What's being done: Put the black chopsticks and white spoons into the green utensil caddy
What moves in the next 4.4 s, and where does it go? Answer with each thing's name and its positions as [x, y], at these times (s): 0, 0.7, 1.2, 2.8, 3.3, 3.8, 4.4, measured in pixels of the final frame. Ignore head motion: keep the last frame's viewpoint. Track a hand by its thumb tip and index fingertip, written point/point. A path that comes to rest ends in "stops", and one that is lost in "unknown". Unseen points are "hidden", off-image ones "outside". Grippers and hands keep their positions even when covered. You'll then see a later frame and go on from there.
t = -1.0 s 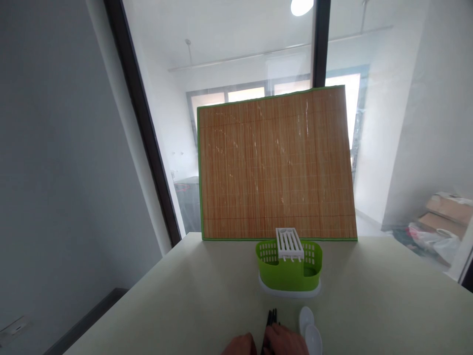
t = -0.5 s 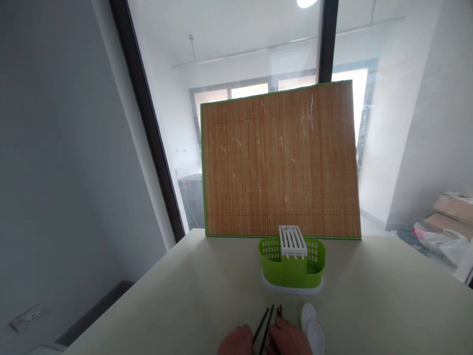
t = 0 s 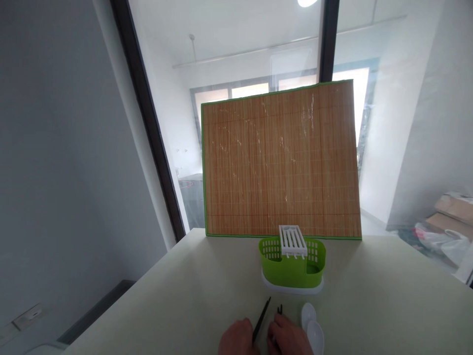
pair of black chopsticks: [259, 323] [256, 304] [255, 306] [277, 237] stops
left hand: [245, 344]/[249, 336] [260, 309]/[262, 307] [255, 308]/[258, 304] [277, 236]/[279, 233] [258, 240]/[258, 238] [271, 340]/[274, 338] [244, 329]/[250, 315]
right hand: [276, 340]/[270, 338] [254, 327]/[254, 326] [258, 333]/[255, 332] unknown

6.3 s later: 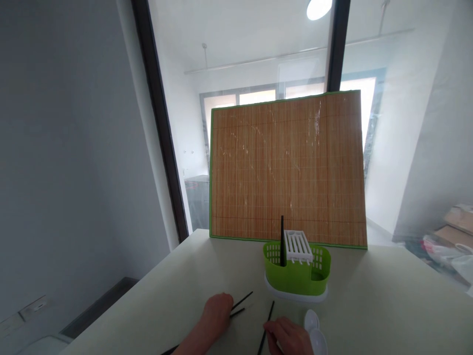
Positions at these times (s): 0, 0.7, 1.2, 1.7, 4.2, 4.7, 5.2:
pair of black chopsticks: [222, 317] [210, 314] [244, 283] [259, 303] [281, 242] stops
pair of black chopsticks: [266, 328] [266, 328] [266, 328] [266, 328] [266, 328] [266, 328] [250, 312]
left hand: [223, 313]/[229, 310] [216, 316]/[223, 319] [242, 285]/[243, 288] [258, 310]/[262, 306] [276, 236]/[273, 233] [261, 341]/[263, 338] [240, 329]/[243, 322]
right hand: [273, 331]/[266, 333] [274, 330]/[267, 333] [267, 330]/[263, 306] [263, 325]/[261, 330] unknown

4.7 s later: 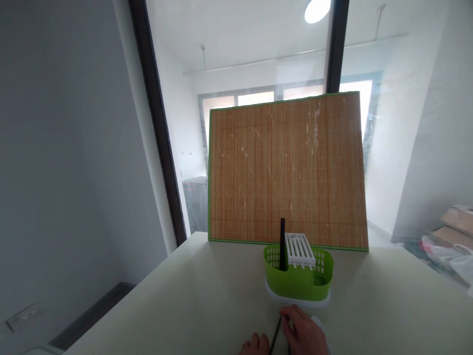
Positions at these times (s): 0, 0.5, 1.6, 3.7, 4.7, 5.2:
pair of black chopsticks: [276, 334] [250, 320] [269, 318] [280, 245] stops
left hand: [262, 350]/[264, 347] [239, 338]/[243, 329] [272, 312]/[273, 310] [287, 296]/[289, 294] [303, 327]/[305, 337] [274, 289]/[276, 300]
right hand: [284, 317]/[280, 317] [280, 327]/[275, 326] [273, 344]/[269, 344] [293, 316]/[290, 308] [303, 307]/[300, 300] [286, 312]/[290, 294]

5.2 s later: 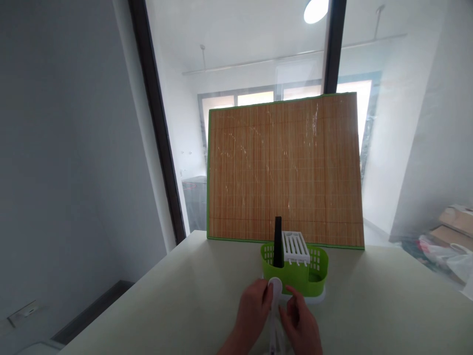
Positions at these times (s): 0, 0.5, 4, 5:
white spoon: [275, 306] [266, 306] [269, 249] [269, 249]
white spoon: hidden [277, 317] hidden [279, 302]
left hand: [270, 286]/[272, 297] [261, 292]/[267, 289] [257, 291]/[260, 286] [270, 286]/[274, 281]
right hand: [282, 308]/[286, 291] [267, 337]/[266, 341] unknown

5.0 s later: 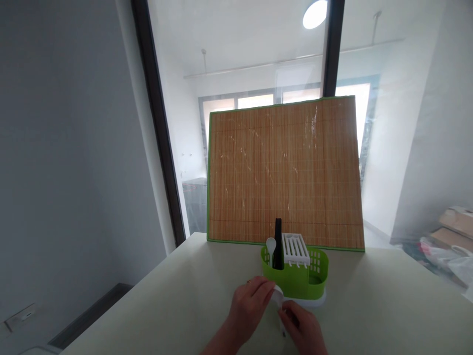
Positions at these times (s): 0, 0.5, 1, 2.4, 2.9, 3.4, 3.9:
white spoon: [279, 304] [269, 248] [271, 251] stops
white spoon: hidden hidden hidden [278, 317] [281, 311] [271, 320] [265, 291]
left hand: [270, 288]/[274, 283] [266, 235]/[267, 232] [270, 240]/[269, 240] [270, 339]/[271, 340] [282, 317]/[280, 323] [262, 322]/[265, 306] [256, 279]/[259, 275]
right hand: [280, 311]/[281, 315] [285, 309]/[283, 301] [281, 312]/[279, 314] [297, 301]/[295, 300] [277, 316]/[279, 322] [271, 323]/[267, 323] [274, 319]/[272, 311]

